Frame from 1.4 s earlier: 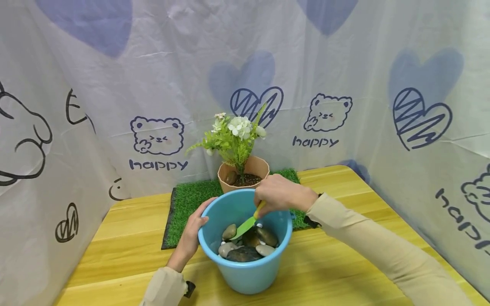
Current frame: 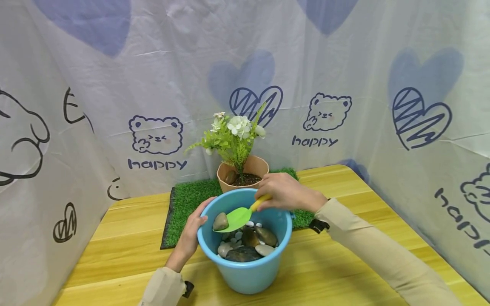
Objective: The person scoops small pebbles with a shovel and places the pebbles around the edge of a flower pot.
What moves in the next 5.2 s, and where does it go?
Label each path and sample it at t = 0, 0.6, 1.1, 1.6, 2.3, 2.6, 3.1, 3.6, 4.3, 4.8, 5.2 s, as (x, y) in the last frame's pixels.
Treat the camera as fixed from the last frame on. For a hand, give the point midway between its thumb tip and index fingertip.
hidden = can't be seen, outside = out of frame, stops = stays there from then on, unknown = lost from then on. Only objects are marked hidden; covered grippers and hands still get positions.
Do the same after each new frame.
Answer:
green shovel with yellow handle: (244, 215) (246, 212) (244, 213) (244, 210) (244, 207) (248, 205) (248, 204) (249, 206) (251, 201) (254, 192) (257, 182)
gray-brown rounded pebble: (220, 222) (220, 219) (220, 219) (219, 218) (221, 214) (224, 212) (223, 210) (225, 213) (228, 205) (230, 195) (233, 184)
right hand: (255, 204) (257, 202) (255, 202) (254, 200) (255, 196) (258, 195) (258, 195) (259, 196) (263, 192) (265, 185) (267, 178)

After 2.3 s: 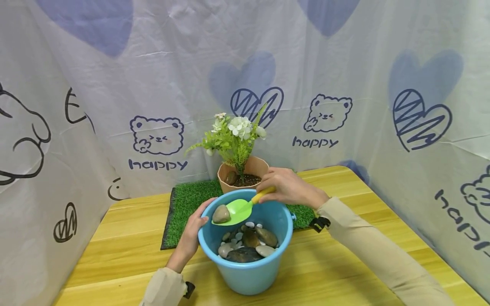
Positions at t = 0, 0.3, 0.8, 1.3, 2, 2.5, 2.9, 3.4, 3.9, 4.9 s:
green shovel with yellow handle: (245, 207) (248, 205) (248, 205) (250, 206) (252, 201) (255, 193) (258, 182) (261, 175) (260, 177) (254, 175)
gray-brown rounded pebble: (221, 214) (225, 212) (224, 210) (226, 213) (228, 206) (231, 196) (234, 184) (239, 175) (238, 178) (233, 179)
right hand: (255, 196) (259, 196) (259, 196) (260, 197) (263, 193) (265, 185) (267, 179) (271, 172) (268, 174) (260, 172)

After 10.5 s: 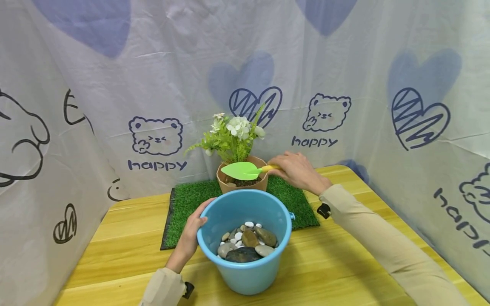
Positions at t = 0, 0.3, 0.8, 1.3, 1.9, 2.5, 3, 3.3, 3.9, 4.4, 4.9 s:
green shovel with yellow handle: (250, 171) (248, 180) (248, 192) (247, 202) (248, 211) (251, 221) (251, 224) (251, 224) (248, 225) (243, 229) (240, 232)
right hand: (265, 170) (261, 176) (260, 185) (259, 191) (258, 198) (261, 205) (261, 207) (260, 207) (257, 206) (252, 212) (248, 216)

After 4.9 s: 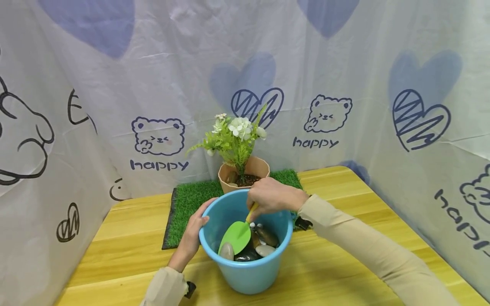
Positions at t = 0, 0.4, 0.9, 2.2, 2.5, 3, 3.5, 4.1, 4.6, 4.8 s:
green shovel with yellow handle: (241, 232) (244, 231) (247, 222) (246, 238) (247, 239) (247, 238) stops
light gray pebble: (227, 252) (229, 254) (244, 261) stops
right hand: (250, 216) (254, 215) (258, 206) (256, 220) (258, 221) (258, 222) (261, 220) (258, 220) (261, 224) (262, 221)

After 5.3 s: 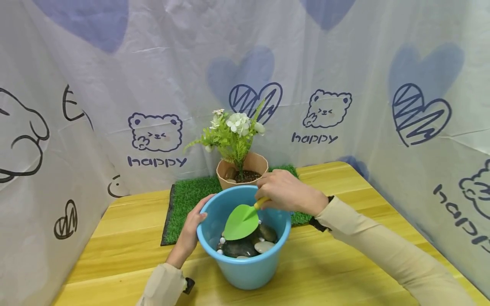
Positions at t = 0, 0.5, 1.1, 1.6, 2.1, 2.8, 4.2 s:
green shovel with yellow handle: (247, 218) (251, 219) (252, 225) (252, 228) (247, 232) (246, 232) (243, 224)
large black stone: (240, 247) (240, 247) (237, 247) (234, 248) (228, 248) (228, 248) (225, 240)
right hand: (258, 205) (258, 207) (259, 211) (258, 213) (252, 217) (251, 217) (251, 209)

